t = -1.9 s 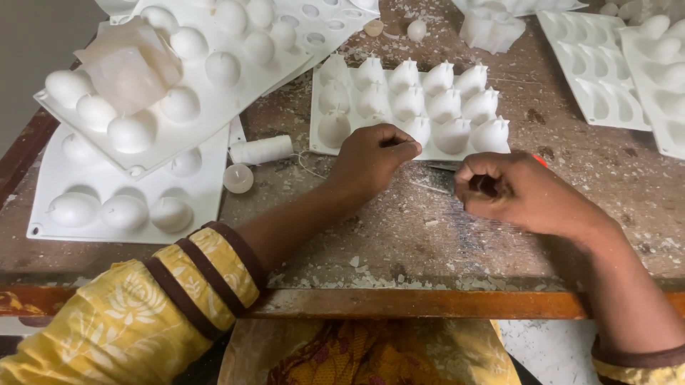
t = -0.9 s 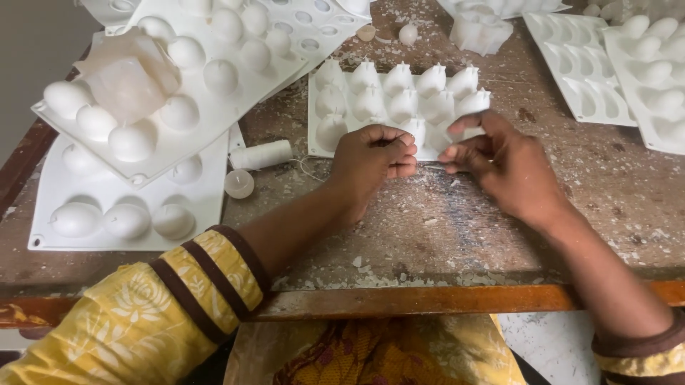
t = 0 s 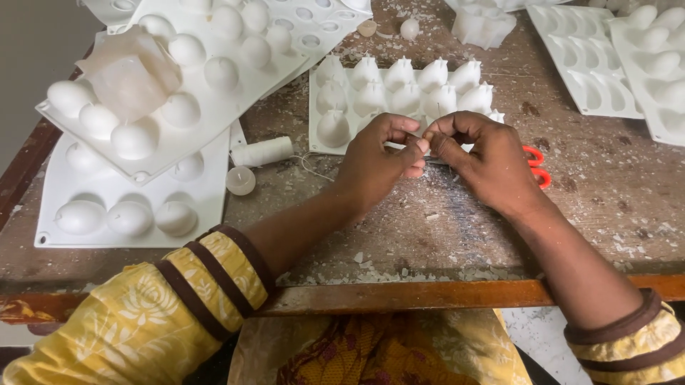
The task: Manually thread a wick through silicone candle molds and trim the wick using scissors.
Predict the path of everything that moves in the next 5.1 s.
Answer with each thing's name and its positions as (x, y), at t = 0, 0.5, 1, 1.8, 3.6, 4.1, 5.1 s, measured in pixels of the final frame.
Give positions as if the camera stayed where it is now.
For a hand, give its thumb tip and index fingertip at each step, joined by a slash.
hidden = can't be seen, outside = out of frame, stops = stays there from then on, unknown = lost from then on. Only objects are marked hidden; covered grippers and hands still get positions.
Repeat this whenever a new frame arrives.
long metal needle: (420, 137) hidden hidden (169, 90) hidden (423, 124) (423, 151)
white wick thread: (316, 171) (316, 168) (315, 167) hidden (310, 167) (306, 166) (403, 137)
white egg-shaped silicone mold: (186, 83) (186, 83) (186, 83) (174, 75) hidden hidden hidden
left hand: (424, 142)/(419, 134) (424, 146)/(419, 139) (417, 146)/(412, 145) (411, 153)/(401, 136) (405, 143)/(405, 144) (400, 128)/(401, 129) (403, 141)/(403, 143)
right hand: (433, 142)/(433, 136) (432, 141)/(434, 136) (437, 132)/(443, 139) (216, 116)/(187, 92) unknown

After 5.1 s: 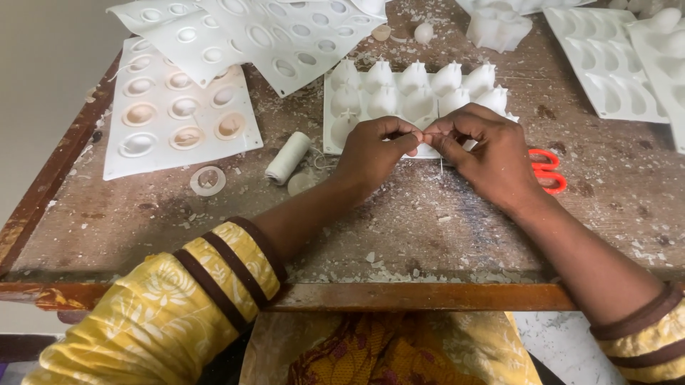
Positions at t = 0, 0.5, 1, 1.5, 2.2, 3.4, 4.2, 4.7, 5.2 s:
long metal needle: (440, 148) (437, 116) (436, 116) (441, 156) (430, 154) (429, 153) (420, 137) stops
white wick thread: (420, 134) (426, 130) (428, 130) (426, 131) (411, 119) stops
left hand: (420, 138)/(419, 140) (423, 139)/(423, 134) (423, 140)/(420, 135) (422, 141)/(418, 133) (405, 122)/(406, 121) stops

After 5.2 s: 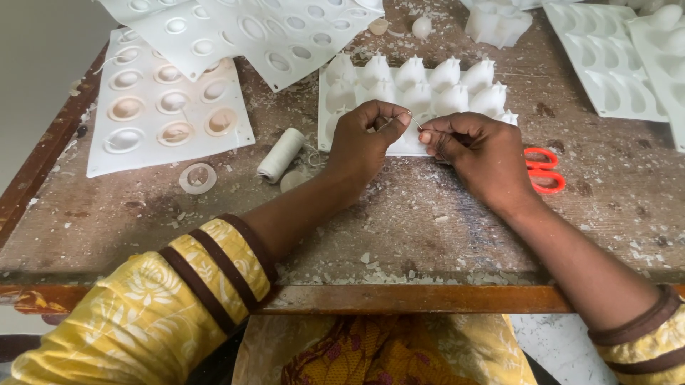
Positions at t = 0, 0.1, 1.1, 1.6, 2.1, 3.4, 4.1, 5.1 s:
long metal needle: (423, 135) (423, 135) (423, 134) (422, 132) (422, 127) (461, 128) (459, 130) (467, 128)
white wick thread: (411, 115) (411, 116) (410, 113) (411, 117) (404, 113) (424, 111) (430, 121) (444, 117)
left hand: (408, 119)/(406, 122) (408, 119)/(405, 122) (408, 118)/(406, 122) (407, 120)/(406, 118) (399, 114)/(395, 112) (405, 120)/(404, 121) (415, 133)/(408, 135) (427, 155)/(424, 134)
right hand: (431, 139)/(428, 133) (431, 139)/(428, 133) (429, 139)/(426, 133) (426, 140)/(426, 134) (430, 139)/(431, 133) (464, 103)/(461, 93) (462, 106)/(467, 90) (464, 111)/(472, 84)

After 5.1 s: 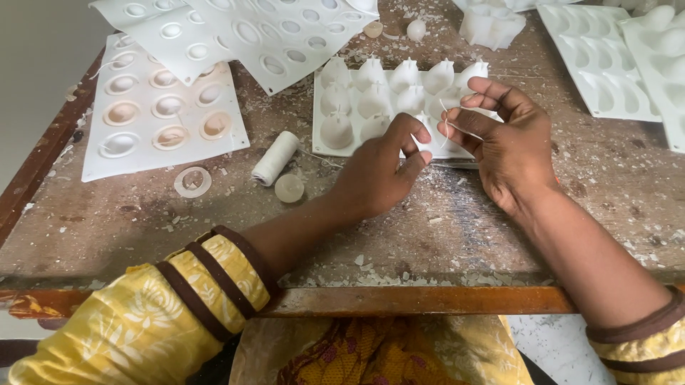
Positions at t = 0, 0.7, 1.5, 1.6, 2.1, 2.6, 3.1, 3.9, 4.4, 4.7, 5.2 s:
white tulip-bud silicone mold: (407, 108) (424, 106) (418, 102) (416, 103) (421, 98) (419, 99) (417, 98) (415, 101) (418, 103) (422, 103) (427, 110)
long metal needle: (463, 130) (456, 107) (444, 100) (445, 97) (435, 109) (432, 107) (429, 103) (429, 102) (429, 105) (436, 112) (436, 112)
white wick thread: (441, 120) (405, 158) (392, 160) (392, 162) (396, 163) (394, 163) (392, 163) (426, 133) (318, 161) (319, 161) hidden
left hand: (424, 158)/(421, 137) (413, 43)/(399, 38) (416, 102)/(418, 46) (419, 102)/(423, 47) (417, 94)/(418, 61) (417, 95)/(417, 62) (414, 96)/(418, 58) (400, 66)/(412, 45) (413, 66)/(424, 53) (427, 96)/(427, 57) (432, 78)/(444, 62)
right hand: (460, 114)/(468, 87) (442, 144)/(439, 106) (437, 140)/(430, 119) (439, 140)/(432, 119) (434, 147)/(425, 128) (433, 145)/(421, 128) (434, 143)/(422, 127) (445, 120)/(438, 110) (443, 101)/(456, 84) (474, 76)/(479, 78) (461, 68)/(460, 68)

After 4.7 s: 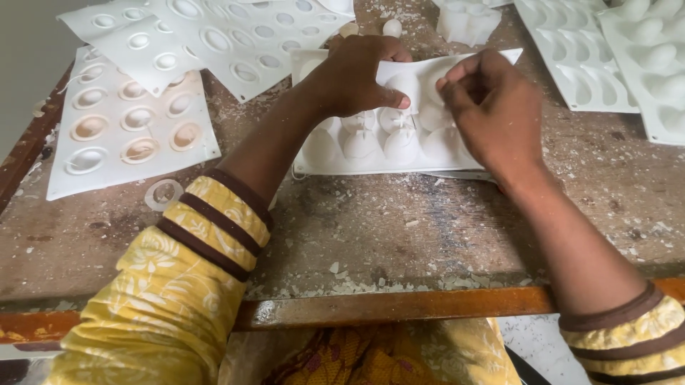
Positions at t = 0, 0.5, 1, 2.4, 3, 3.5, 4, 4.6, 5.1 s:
white tulip-bud silicone mold: (399, 113) (403, 116) (406, 109) (406, 118) (411, 123) (404, 127) (396, 132) stops
long metal needle: (409, 123) (409, 123) (409, 123) (449, 64) (532, 47) hidden hidden hidden hidden
white wick thread: (299, 176) hidden hidden hidden (477, 73) hidden hidden (398, 76) (398, 76)
red-handled scissors: (471, 176) (471, 176) (471, 176) (471, 176) (471, 176) (495, 196) (507, 206) (474, 118) (449, 102)
left hand: (403, 106)/(401, 66) (408, 88)/(418, 71) (420, 68)/(429, 74) (401, 126)/(419, 72) (394, 93)/(399, 56) (396, 116)/(369, 115) (388, 98)/(378, 104) (393, 66)/(384, 67) (397, 66)/(388, 68)
right hand: (448, 85)/(452, 87) (435, 77)/(435, 75) (439, 80)/(441, 83) (461, 36)/(452, 42) outside/(551, 9) (520, 183)/(522, 173) (536, 234)/(523, 205) (478, 146)/(512, 130) (453, 127)/(483, 114)

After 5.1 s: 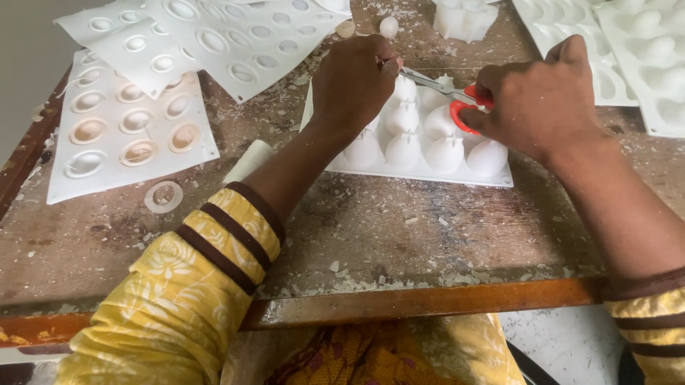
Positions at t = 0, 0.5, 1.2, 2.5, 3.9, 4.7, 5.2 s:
long metal needle: hidden hidden (386, 89) (455, 116) (461, 129) (437, 111) (416, 107)
white wick thread: (399, 71) (399, 71) hidden (428, 125) (408, 128) (415, 114) (401, 108)
red-handled scissors: (457, 96) (455, 97) (551, 121) hidden (543, 138) stops
left hand: (399, 60)/(389, 63) (397, 60)/(389, 65) (408, 54)/(402, 64) (415, 145)/(400, 172) (394, 145)/(370, 127) (403, 121)/(400, 117) (393, 106)/(396, 107)
right hand: (458, 122)/(488, 108) (458, 119)/(486, 103) (557, 117)/(583, 137) (467, 105)/(451, 87) (427, 123)/(426, 122) (439, 115)/(432, 102) (421, 133)/(425, 119)

